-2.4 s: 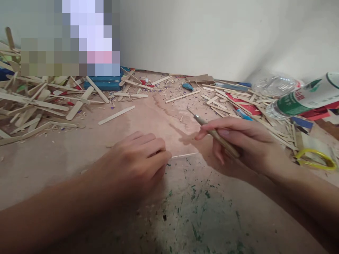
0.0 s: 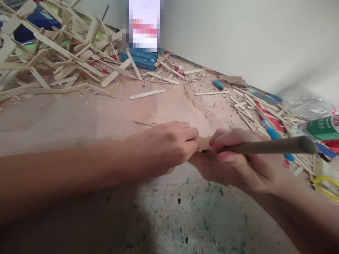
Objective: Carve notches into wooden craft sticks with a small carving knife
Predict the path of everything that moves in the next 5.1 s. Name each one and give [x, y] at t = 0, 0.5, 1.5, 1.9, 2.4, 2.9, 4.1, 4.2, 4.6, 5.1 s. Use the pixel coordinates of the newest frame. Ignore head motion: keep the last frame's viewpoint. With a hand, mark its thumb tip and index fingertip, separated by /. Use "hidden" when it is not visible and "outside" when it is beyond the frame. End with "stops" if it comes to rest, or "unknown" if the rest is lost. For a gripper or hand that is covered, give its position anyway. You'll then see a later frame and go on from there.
wooden-handled carving knife: [254, 147] [255, 143] [250, 154] [256, 152] [265, 143] [257, 148] [254, 148] [255, 151] [257, 156] [283, 140]
left hand: [179, 148]/[190, 156] [182, 144]/[193, 154] [186, 146]/[188, 154] [184, 144]/[194, 153] [181, 144]/[185, 157] [181, 144]/[184, 156] [182, 143]/[187, 155] [181, 143]/[188, 155] [178, 143]/[189, 157] [191, 153]/[188, 162]
right hand: [217, 154]/[212, 157] [230, 147]/[217, 147] [222, 159]/[216, 159] [216, 154]/[210, 161] [240, 148]/[225, 147] [228, 151]/[215, 154] [217, 148]/[210, 152] [215, 150]/[209, 154] [213, 153]/[213, 158] [234, 136]/[231, 141]

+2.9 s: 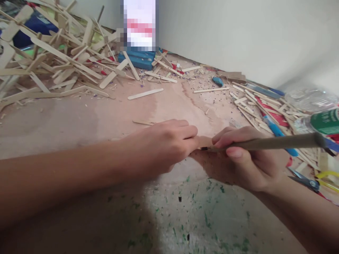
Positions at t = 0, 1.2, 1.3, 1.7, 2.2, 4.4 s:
wooden-handled carving knife: [257, 145] [255, 145] [255, 148] [257, 152] [284, 136] [255, 171]
wooden craft stick: [200, 149] [200, 148] [200, 149] [201, 150] [198, 153] [198, 165]
left hand: [181, 142]/[185, 155] [182, 142]/[187, 154] [181, 142]/[189, 154] [178, 142]/[189, 155] [191, 151]/[189, 160] [187, 154]/[187, 168]
right hand: [227, 148]/[215, 152] [217, 146]/[210, 150] [214, 147]/[209, 152] [213, 150]/[213, 156] [233, 134]/[231, 138] [239, 173]/[235, 171]

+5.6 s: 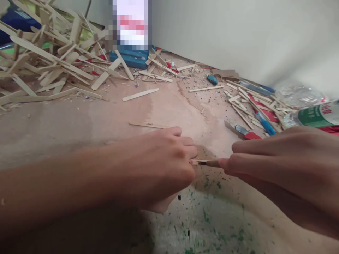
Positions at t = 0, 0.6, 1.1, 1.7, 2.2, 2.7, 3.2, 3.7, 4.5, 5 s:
wooden-handled carving knife: [241, 167] [246, 165] [242, 164] [254, 167] [252, 174] [250, 181] [247, 187] [246, 180] [238, 178] [239, 184]
wooden craft stick: [194, 162] [196, 163] [195, 163] [198, 162] [197, 163] [197, 163] [200, 166] [199, 170] stops
left hand: [173, 173]/[171, 183] [169, 174]/[166, 181] [177, 169]/[176, 175] [193, 164]/[175, 176] [178, 166]/[176, 177] [180, 167]/[178, 177] [177, 186]/[178, 192] [199, 185]/[202, 152] stops
right hand: [232, 174]/[240, 175] [238, 168]/[226, 167] [234, 165]/[220, 163] [242, 166]/[232, 174] unknown

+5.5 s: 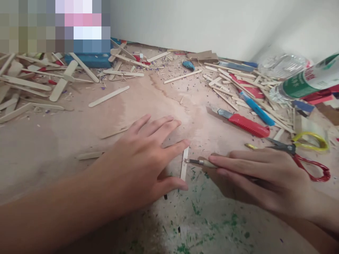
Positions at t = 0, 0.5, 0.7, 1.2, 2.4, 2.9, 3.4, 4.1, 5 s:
wooden-handled carving knife: [228, 168] [229, 160] [227, 165] [225, 140] [222, 156] [221, 155] [224, 158] [231, 159] [227, 162]
left hand: [187, 180]/[185, 143] [187, 179]/[186, 143] [190, 179]/[184, 143] [163, 133]/[162, 143] [171, 157]/[169, 171] [175, 159]/[170, 170] [175, 159]/[167, 171] [169, 166]/[173, 177] [177, 167]/[178, 182]
right hand: [222, 169]/[204, 162] [222, 162]/[206, 155] [222, 166]/[206, 159] [214, 136]/[203, 138] [219, 158]/[203, 160] [216, 159]/[201, 157] [218, 165]/[202, 160] [219, 167]/[206, 166] [223, 168]/[206, 167]

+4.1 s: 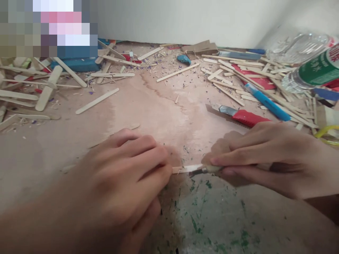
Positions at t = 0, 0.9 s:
wooden craft stick: [181, 169] [184, 176]
left hand: [160, 178]/[167, 189] [170, 178]/[174, 194]

